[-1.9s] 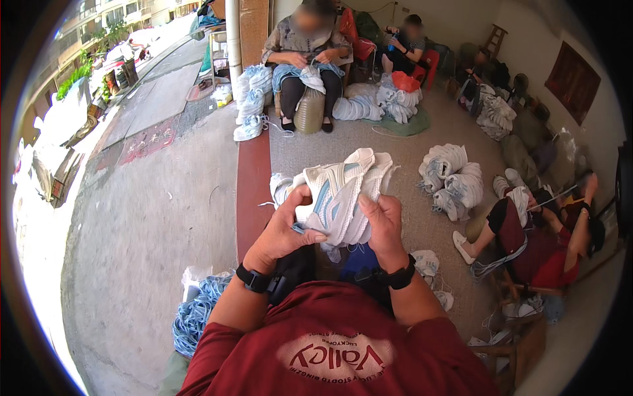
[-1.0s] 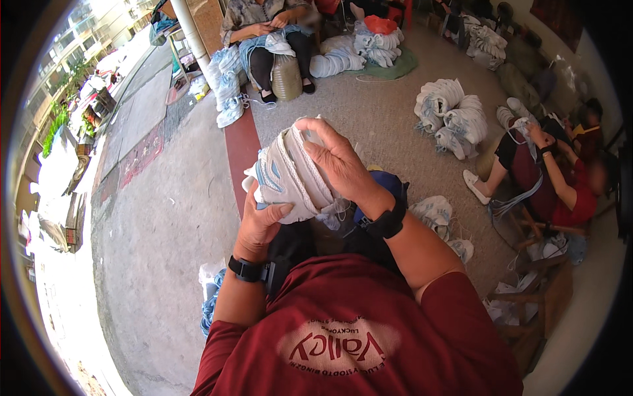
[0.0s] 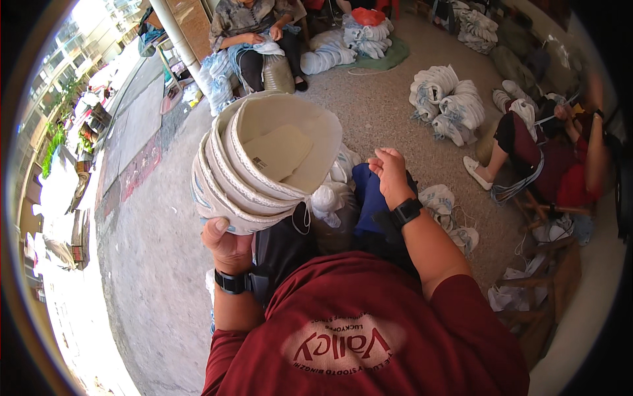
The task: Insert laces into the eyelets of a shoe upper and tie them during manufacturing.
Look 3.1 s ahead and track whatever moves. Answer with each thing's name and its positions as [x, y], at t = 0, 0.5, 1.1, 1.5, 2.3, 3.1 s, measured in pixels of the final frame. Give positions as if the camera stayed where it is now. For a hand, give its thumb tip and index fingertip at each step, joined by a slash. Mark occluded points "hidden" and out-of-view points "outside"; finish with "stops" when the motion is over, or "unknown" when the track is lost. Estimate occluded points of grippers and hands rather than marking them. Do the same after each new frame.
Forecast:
stack of white and blue shoe uppers: [265, 163] [184, 158] [146, 208] [259, 184] [310, 189] [284, 194]
white and blue shoe upper: [332, 196] [323, 184] [285, 223] [321, 192] hidden hidden
left hand: [222, 222]/[222, 175] [128, 239]/[131, 243] [152, 317]/[127, 260] [276, 245]/[269, 220] [332, 229]/[336, 209] [572, 280]/[570, 251]
right hand: [377, 147]/[377, 147] [348, 181]/[344, 182] [305, 223]/[298, 207] [330, 189]/[340, 176] [315, 177]/[318, 170] [217, 241]/[226, 247]

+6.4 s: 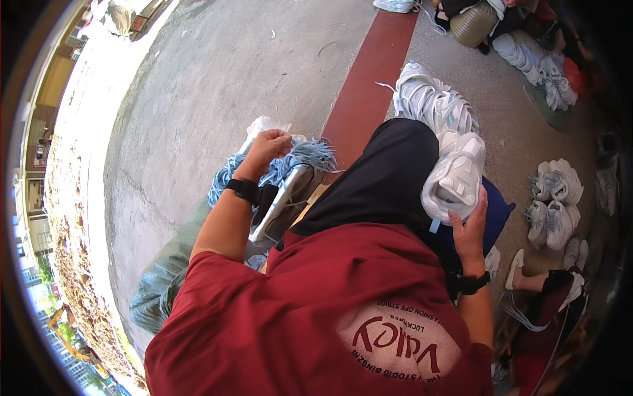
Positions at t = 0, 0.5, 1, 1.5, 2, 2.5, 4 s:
stack of white and blue shoe uppers: [455, 180] [451, 174] [451, 175] [454, 176] [459, 163] stops
light blue shoelace: hidden hidden hidden [239, 147] [406, 145] [496, 190] [524, 246]
spare light blue shoelaces: hidden hidden hidden [253, 166] [360, 166] [431, 214] [402, 237]
left hand: [290, 135]/[290, 141] [277, 170]/[272, 167] [275, 169]/[275, 170] [227, 131]/[234, 131] [413, 139]/[412, 148] [453, 144]/[449, 145] [512, 258]/[512, 257]
right hand: [451, 211]/[476, 186] [461, 201]/[480, 181] [463, 201]/[482, 180] [462, 207]/[481, 179] [429, 193]/[464, 104] [528, 245]/[524, 241] [530, 247]/[522, 246]

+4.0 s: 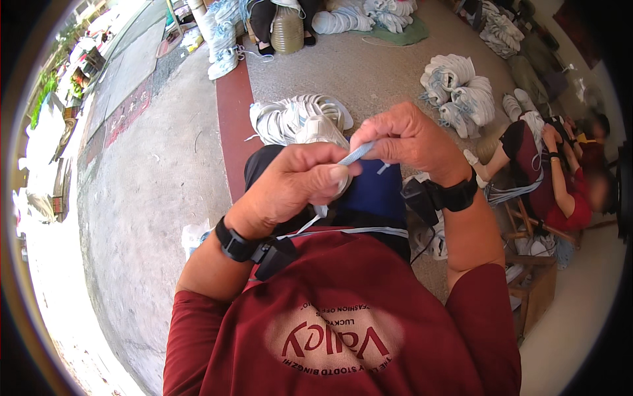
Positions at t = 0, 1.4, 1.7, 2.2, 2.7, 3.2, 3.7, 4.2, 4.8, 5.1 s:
stack of white and blue shoe uppers: [321, 137] [321, 137] [321, 137] [321, 137] [321, 137] [326, 157] [322, 164] stops
light blue shoelace: [356, 154] [250, 206] [252, 207] [258, 174] [271, 190] [281, 154] [303, 182] [301, 176] [316, 152] [317, 155]
left hand: [341, 174]/[361, 172] [335, 210]/[342, 208] [333, 236]/[331, 237] [239, 218]/[260, 225] [235, 147]/[247, 145] [283, 152]/[285, 143] [311, 194]/[317, 188] [284, 165]/[282, 158] [305, 151]/[304, 152] [308, 155]/[305, 157]
right hand: [361, 150]/[364, 156] [274, 188]/[281, 183] [259, 198]/[269, 189] [266, 178]/[278, 174] [302, 215]/[306, 210] [321, 201]/[320, 162] [308, 187]/[303, 181] [318, 184]/[321, 187] [326, 152]/[329, 153] [325, 154]/[329, 153]

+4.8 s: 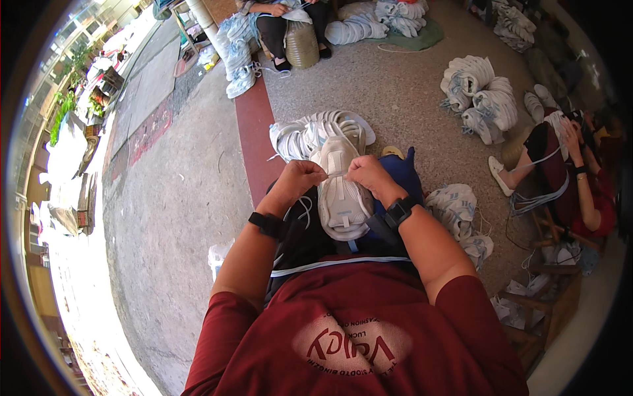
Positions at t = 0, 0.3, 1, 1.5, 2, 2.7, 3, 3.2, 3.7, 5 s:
light blue shoelace: [336, 177] [338, 179] [341, 178] [343, 177] [344, 174] [322, 177] [317, 178] [331, 178] [314, 208] [339, 178]
left hand: [324, 177]/[324, 178] [328, 180]/[325, 181] [335, 180]/[331, 180] [338, 181]/[335, 178] [338, 176]/[335, 175] [285, 183]/[283, 178] [209, 196]/[210, 197] [155, 218]/[160, 219] [109, 294]/[111, 292] [269, 254]/[265, 245]
right hand: [346, 177]/[350, 178] [345, 177]/[350, 177] [350, 181]/[348, 174] [350, 183]/[349, 176] [349, 180]/[348, 175] [358, 175]/[357, 174] [366, 179]/[373, 179] [485, 156]/[491, 167] [616, 223]/[612, 229] [348, 168]/[350, 171]

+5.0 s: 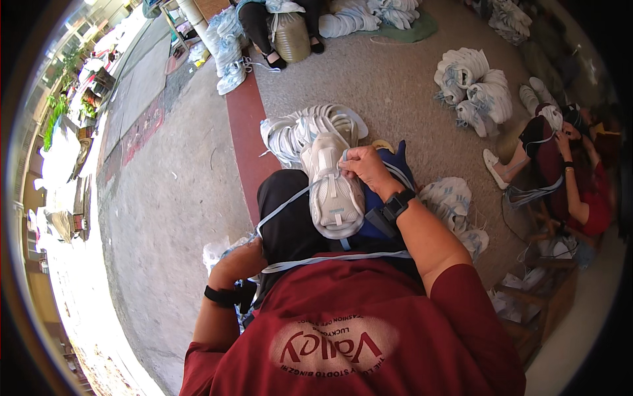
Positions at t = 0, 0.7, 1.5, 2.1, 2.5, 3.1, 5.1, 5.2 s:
stack of white and blue shoe uppers: [334, 190] [334, 190] [338, 192] [339, 193] [341, 195] [339, 196] [322, 204] [322, 204]
light blue shoelace: [331, 175] [326, 176] [338, 172] [339, 170] [339, 170] [338, 170] [298, 182] [294, 181]
left hand: [262, 253]/[258, 244] [242, 234]/[245, 237] [339, 188]/[342, 185] [336, 185]/[335, 183] [338, 176]/[331, 177] [337, 179]/[330, 179] [257, 204]/[258, 206] [226, 198]/[228, 202]
right hand: [339, 165]/[342, 168] [337, 166]/[338, 166] [344, 176]/[346, 173] [345, 176]/[345, 171] [345, 173]/[345, 172] [347, 177]/[343, 176] [305, 175]/[313, 174] [312, 169]/[319, 168]

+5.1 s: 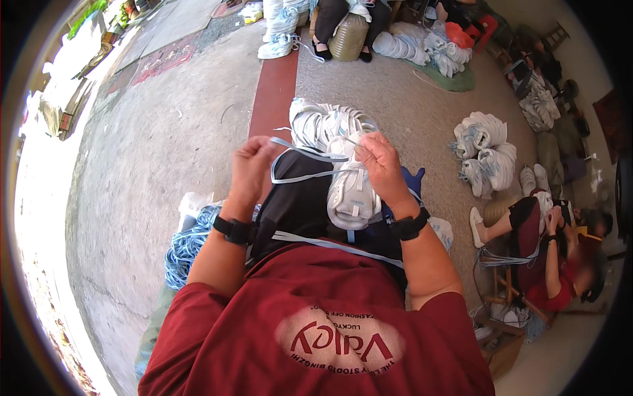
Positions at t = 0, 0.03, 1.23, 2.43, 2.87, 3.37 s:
stack of white and blue shoe uppers: [353, 188] [353, 188] [352, 182] [348, 190] [354, 184] [383, 166]
light blue shoelace: [334, 158] [331, 156] [354, 160] [349, 172] [349, 176] [401, 186]
left hand: [283, 164]/[283, 167] [253, 145]/[253, 150] [349, 161]/[344, 161] [343, 175]/[343, 173] [339, 168]/[341, 164] [393, 209]/[399, 202]
right hand: [347, 155]/[352, 157] [355, 152]/[359, 155] [359, 166]/[360, 163] [352, 176]/[356, 174] [342, 239]/[352, 247] [429, 172]/[416, 178]

